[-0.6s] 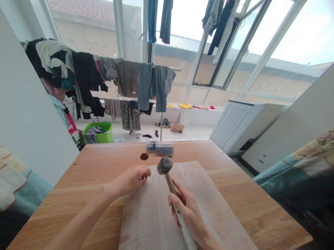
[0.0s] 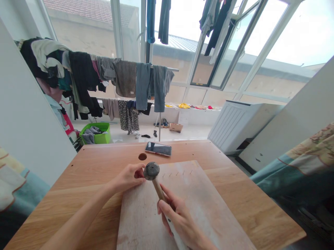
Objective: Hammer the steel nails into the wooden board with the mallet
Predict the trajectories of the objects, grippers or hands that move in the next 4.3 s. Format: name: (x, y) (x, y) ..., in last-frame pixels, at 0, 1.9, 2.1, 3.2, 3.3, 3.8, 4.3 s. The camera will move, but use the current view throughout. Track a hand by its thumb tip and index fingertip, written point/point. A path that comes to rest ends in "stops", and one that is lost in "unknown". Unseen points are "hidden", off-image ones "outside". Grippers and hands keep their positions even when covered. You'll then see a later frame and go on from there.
rubber mallet with white handle: (163, 200) (193, 220) stops
pale wooden board: (175, 210) (204, 213) (232, 206) (184, 214) stops
right hand: (159, 200)/(154, 182) (264, 223)/(256, 213) (279, 209)/(274, 205) (236, 211)/(228, 204) (221, 187)/(214, 182) (194, 168)/(187, 167) (185, 171)/(182, 173)

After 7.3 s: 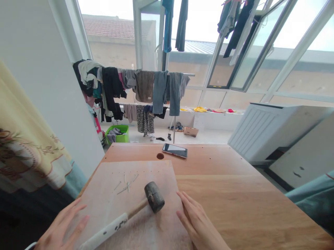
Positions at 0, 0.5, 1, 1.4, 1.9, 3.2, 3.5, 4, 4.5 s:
rubber mallet with white handle: (127, 216) (127, 216) (127, 216) (203, 221) hidden (238, 196) (237, 196) (238, 199) (236, 200)
pale wooden board: (133, 208) (158, 209) (194, 205) stops
steel nail: hidden hidden hidden hidden (202, 176) (211, 173) stops
right hand: (180, 212)/(177, 194) (210, 209)/(204, 198) (252, 225)/(245, 212) (198, 221)/(194, 227) unknown

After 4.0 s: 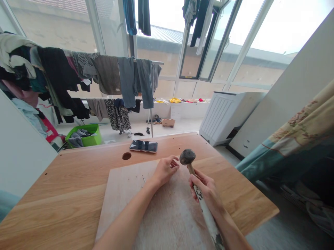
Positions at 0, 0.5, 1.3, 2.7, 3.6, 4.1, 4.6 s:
rubber mallet with white handle: (197, 190) (196, 191) (198, 189) (193, 190) (187, 193) (191, 192) (191, 192)
steel nail: hidden hidden (160, 182) (170, 166) (167, 166) (163, 165) (163, 165)
steel nail: hidden hidden hidden hidden hidden (156, 187) (160, 170)
left hand: (178, 167)/(181, 162) (178, 167)/(181, 161) (167, 182)/(167, 176) (171, 169)/(173, 167) (170, 170)/(173, 165) (152, 194)/(152, 191) (160, 171)/(162, 174)
right hand: (189, 175)/(190, 182) (187, 176)/(187, 183) (190, 174)/(190, 179) (187, 176)/(183, 178) (180, 181)/(176, 183) (185, 178)/(183, 182) (184, 178)/(181, 176)

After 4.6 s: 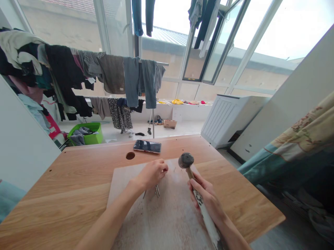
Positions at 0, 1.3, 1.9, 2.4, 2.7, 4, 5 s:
rubber mallet with white handle: (196, 194) (186, 170) (180, 183) (180, 186) (179, 186) (181, 183) (182, 176)
steel nail: (164, 171) (162, 162) (162, 162) (163, 163) (163, 163) (168, 163) (168, 163)
left hand: (164, 171)/(166, 175) (163, 164)/(166, 162) (163, 165)/(166, 160) (163, 165)/(165, 158) (163, 165)/(165, 160) (158, 184)/(161, 179) (156, 187)/(160, 184)
right hand: (190, 179)/(186, 178) (178, 156)/(178, 161) (173, 168)/(172, 172) (171, 170)/(171, 177) (170, 171)/(169, 174) (174, 166)/(174, 171) (173, 158)/(174, 165)

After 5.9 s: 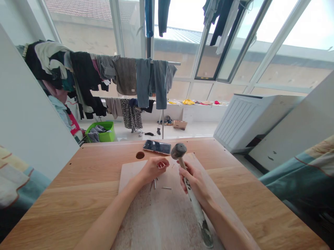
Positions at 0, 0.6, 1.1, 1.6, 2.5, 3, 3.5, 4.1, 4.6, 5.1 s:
rubber mallet with white handle: (188, 185) (187, 187) (187, 190) (186, 192) (185, 192) (187, 189) (187, 188) (186, 189) (180, 195) (180, 195)
steel nail: (166, 188) (166, 188) (166, 188) (166, 188) (166, 188) (169, 189) (158, 163) (158, 166) stops
left hand: (164, 167)/(168, 167) (165, 167)/(168, 166) (166, 167)/(168, 164) (164, 167)/(168, 161) (166, 167)/(166, 163) (166, 194)/(166, 190) (160, 165)/(163, 161) (159, 168)/(161, 167) (160, 168)/(162, 162) (159, 170)/(161, 163)
right hand: (179, 167)/(176, 163) (178, 168)/(177, 164) (177, 170)/(174, 169) (175, 172)/(173, 172) (174, 173)/(171, 171) (178, 168)/(176, 167) (178, 168)/(176, 167) (177, 168)/(174, 167) (168, 176)/(165, 172) (168, 176)/(165, 173)

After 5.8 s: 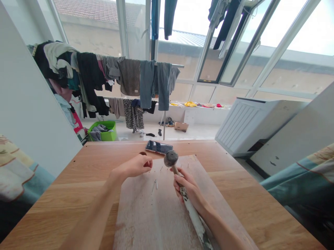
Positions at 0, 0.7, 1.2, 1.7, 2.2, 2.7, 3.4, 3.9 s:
rubber mallet with white handle: (184, 193) (183, 192) (172, 194) (170, 196) (174, 193) (173, 193) (171, 194) (169, 196)
steel nail: (150, 165) (155, 168) (155, 169) (153, 169) (154, 169) (155, 170) (155, 170) hidden
steel nail: (153, 186) (153, 186) (153, 186) (153, 186) (154, 182) (148, 167) (148, 169) (148, 170)
left hand: (150, 170)/(151, 171) (153, 170)/(158, 172) (154, 171)/(158, 167) (154, 172)/(156, 165) (154, 185)/(151, 183) (146, 173)/(150, 171) (149, 169)/(149, 169) (149, 171)/(152, 167)
right hand: (174, 173)/(170, 170) (174, 174)/(170, 170) (164, 175)/(161, 171) (161, 179)/(159, 175) (166, 175)/(164, 172) (166, 175)/(164, 172) (162, 177)/(160, 172) (160, 178)/(156, 175)

